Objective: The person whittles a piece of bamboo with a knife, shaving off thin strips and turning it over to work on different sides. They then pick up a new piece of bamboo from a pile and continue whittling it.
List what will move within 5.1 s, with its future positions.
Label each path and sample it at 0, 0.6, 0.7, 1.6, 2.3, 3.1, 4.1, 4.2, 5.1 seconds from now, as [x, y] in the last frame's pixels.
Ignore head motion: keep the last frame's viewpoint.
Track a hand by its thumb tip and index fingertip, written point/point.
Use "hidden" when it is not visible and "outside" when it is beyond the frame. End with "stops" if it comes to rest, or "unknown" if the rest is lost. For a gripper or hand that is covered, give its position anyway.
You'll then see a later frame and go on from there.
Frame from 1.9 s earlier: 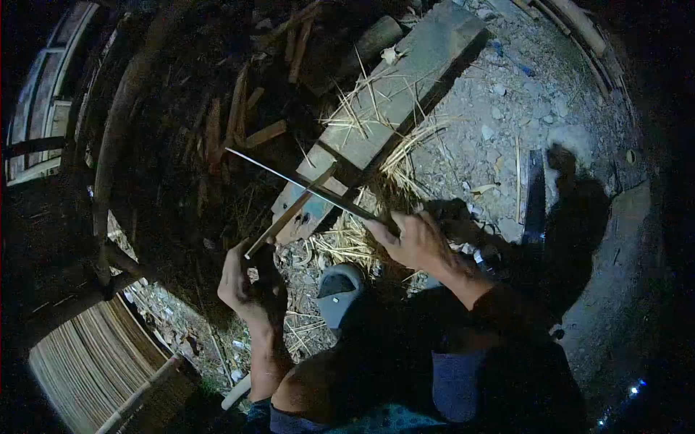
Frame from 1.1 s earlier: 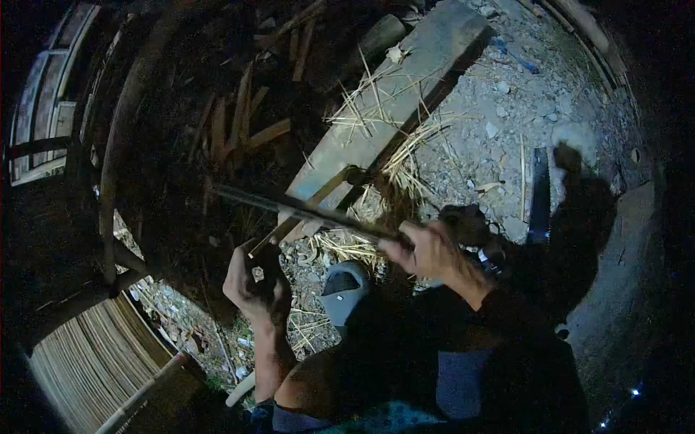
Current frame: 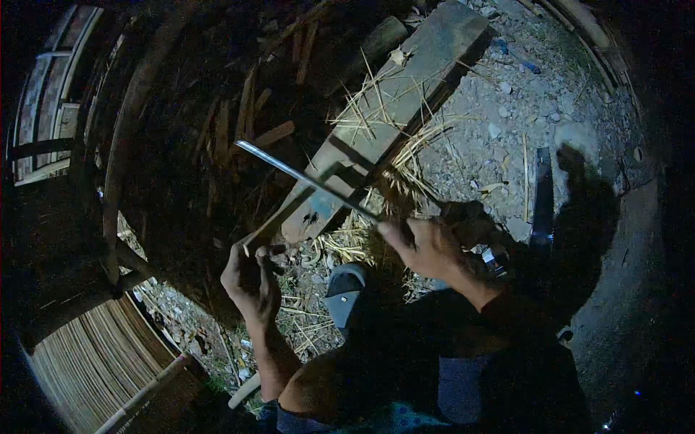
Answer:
long knife: [317, 186] [300, 218] [297, 241] [381, 166] [388, 171] [294, 218] [337, 189] [344, 177] [335, 181]
flat bamboo slat: [291, 206] [285, 212] [288, 213] [308, 214] [309, 190] [322, 215] [312, 226] [313, 218] [298, 217]
left hand: [261, 244]/[258, 240] [243, 248]/[242, 245] [246, 248]/[243, 245] [268, 258]/[276, 265] [267, 187]/[269, 174] [273, 262]/[268, 249] [273, 266]/[262, 249] [270, 267]/[267, 248] [242, 251]/[236, 246]
right hand: [382, 235]/[407, 237] [364, 251]/[394, 246] [369, 249]/[397, 245] [430, 217]/[442, 219] [437, 230]/[455, 237] [384, 261]/[402, 256] [416, 233]/[417, 218] [416, 227]/[419, 217] [381, 224]/[408, 227]

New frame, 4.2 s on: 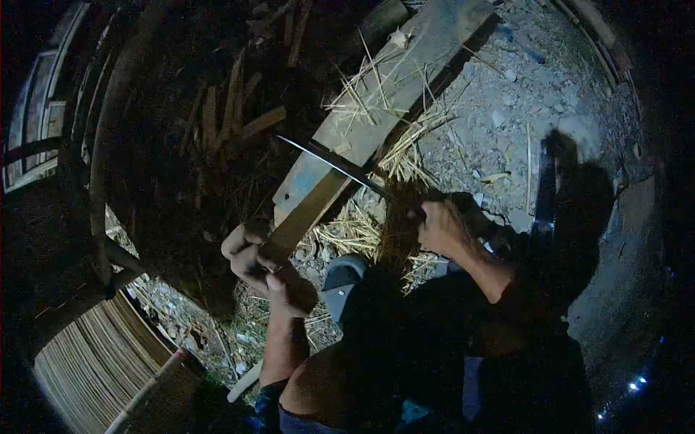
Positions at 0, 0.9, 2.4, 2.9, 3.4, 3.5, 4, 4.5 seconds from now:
long knife: [340, 166] [331, 172] [385, 186] [350, 169] [358, 173] [365, 179] [358, 173] [350, 169]
flat bamboo slat: [307, 209] [289, 207] [474, 45] [493, 75] stops
left hand: [264, 275]/[260, 250] [233, 254]/[226, 247] [294, 138]/[280, 120] [256, 132]/[244, 134] [236, 138]/[228, 139] [241, 123]/[236, 122] [287, 131]/[270, 111] [231, 144]/[217, 138]
right hand: [417, 219]/[420, 208] [383, 219]/[411, 220] [406, 216]/[427, 213] [401, 217]/[421, 212] [405, 216]/[427, 221] [404, 217]/[424, 216] stops

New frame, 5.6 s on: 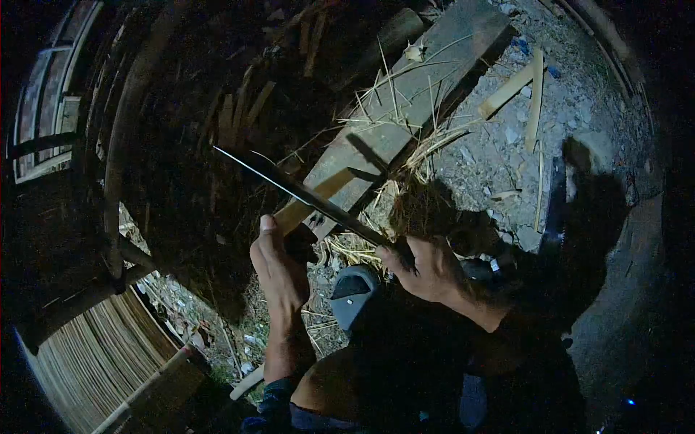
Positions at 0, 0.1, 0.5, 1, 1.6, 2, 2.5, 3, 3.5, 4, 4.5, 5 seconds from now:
long knife: [307, 197] [308, 199] [292, 227] [293, 230] [336, 188] [341, 209] [318, 232] [345, 211] [377, 198] [301, 240] [335, 216] [380, 178]
flat bamboo slat: [312, 202] [314, 201] [315, 209] [324, 214] [315, 212] [315, 213] [328, 215] [319, 217] [309, 223] [303, 205] stops
left hand: [262, 214]/[298, 218] [259, 216]/[298, 220] [260, 249]/[296, 241] [273, 260]/[299, 247] [266, 249]/[297, 237] [263, 249]/[288, 238] [274, 272]/[264, 243] [269, 268]/[268, 253] [274, 259]/[271, 240] [255, 250]/[249, 242] [256, 249]/[250, 242] [256, 248]/[257, 248]
right hand: [387, 255]/[405, 242] [387, 259]/[404, 244] [374, 267]/[392, 253] [382, 264]/[401, 258] [396, 229]/[415, 234] [410, 238]/[430, 235] [412, 270]/[435, 267] [409, 260]/[434, 259] [432, 247]/[451, 250] [380, 274]/[406, 267] [401, 253]/[425, 254] [433, 235]/[452, 243]

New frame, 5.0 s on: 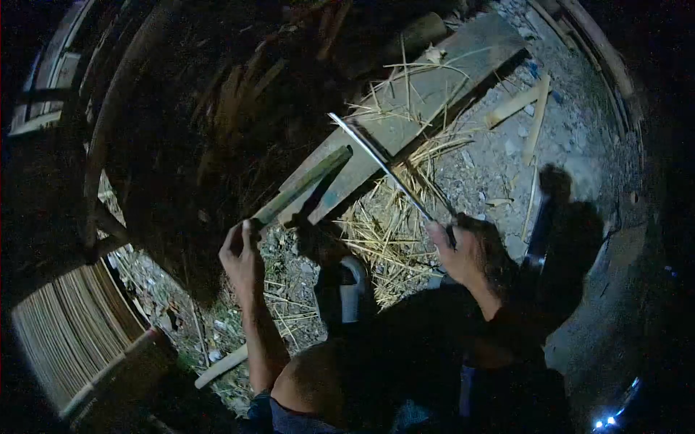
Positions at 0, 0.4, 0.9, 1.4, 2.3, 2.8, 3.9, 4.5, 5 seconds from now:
long knife: [384, 168] [398, 165] [394, 170] [371, 173] [328, 208] [338, 203] [344, 212] [331, 216] [318, 219]
flat bamboo slat: [301, 187] [315, 172] [261, 194] [316, 209] [315, 208] [311, 206] [327, 211] [320, 196] [301, 197]
left hand: [248, 224]/[247, 225] [309, 199]/[299, 162] [222, 174]/[231, 153] [283, 241]/[260, 205] [271, 246]/[261, 239] [254, 252]/[254, 233] [284, 262]/[280, 247] [276, 249]/[264, 232] [252, 240]/[248, 234]
right hand: [432, 229]/[447, 240] [437, 233]/[448, 243] [441, 234]/[454, 244] [430, 246]/[439, 255] [392, 250]/[412, 248] [400, 232]/[420, 234] [417, 247]/[439, 248] [408, 261]/[430, 259] [393, 257]/[418, 258]

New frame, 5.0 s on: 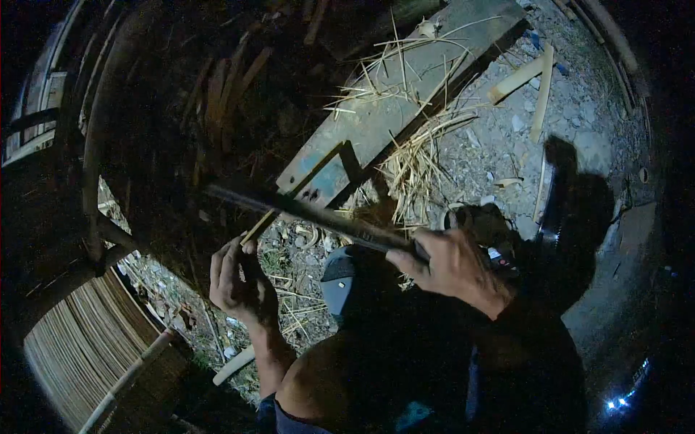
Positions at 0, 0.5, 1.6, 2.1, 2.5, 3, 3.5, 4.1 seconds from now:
long knife: [315, 215] [370, 162] [374, 180] [369, 153] [340, 182] [341, 179] [308, 198] [314, 195]
flat bamboo slat: [293, 193] [292, 198] hidden [283, 165] [306, 181] [303, 180] [320, 186] [326, 183]
left hand: [245, 244]/[241, 238] [247, 246]/[241, 242] [257, 131]/[257, 124] [255, 163]/[249, 155] [241, 208]/[288, 207] [237, 204]/[234, 196] [275, 230]/[256, 223] [268, 224]/[249, 221]
right hand: [397, 251]/[425, 249] [421, 211]/[440, 212] [428, 230]/[450, 237] [437, 226]/[445, 231] [416, 247]/[435, 254] [421, 249]/[420, 238] [403, 253]/[417, 248] [404, 227]/[427, 232]

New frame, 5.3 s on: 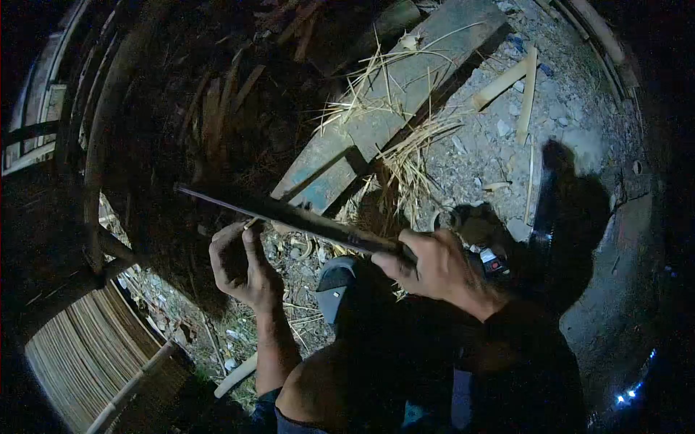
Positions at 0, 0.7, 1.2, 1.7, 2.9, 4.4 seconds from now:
long knife: [291, 217] [371, 166] [304, 218] [360, 176] [427, 142] [327, 166]
flat bamboo slat: [299, 189] [291, 188] [304, 203] [306, 201] hidden [309, 186]
left hand: [242, 229]/[243, 230] [240, 226]/[236, 221] [273, 236]/[225, 226] [271, 247]/[218, 223] [316, 173]/[311, 160] [278, 236]/[257, 219]
right hand: [380, 250]/[406, 247] [424, 217]/[442, 227] [401, 256]/[423, 255] [418, 234]/[440, 239] [476, 208]/[464, 226] [396, 220]/[414, 225]

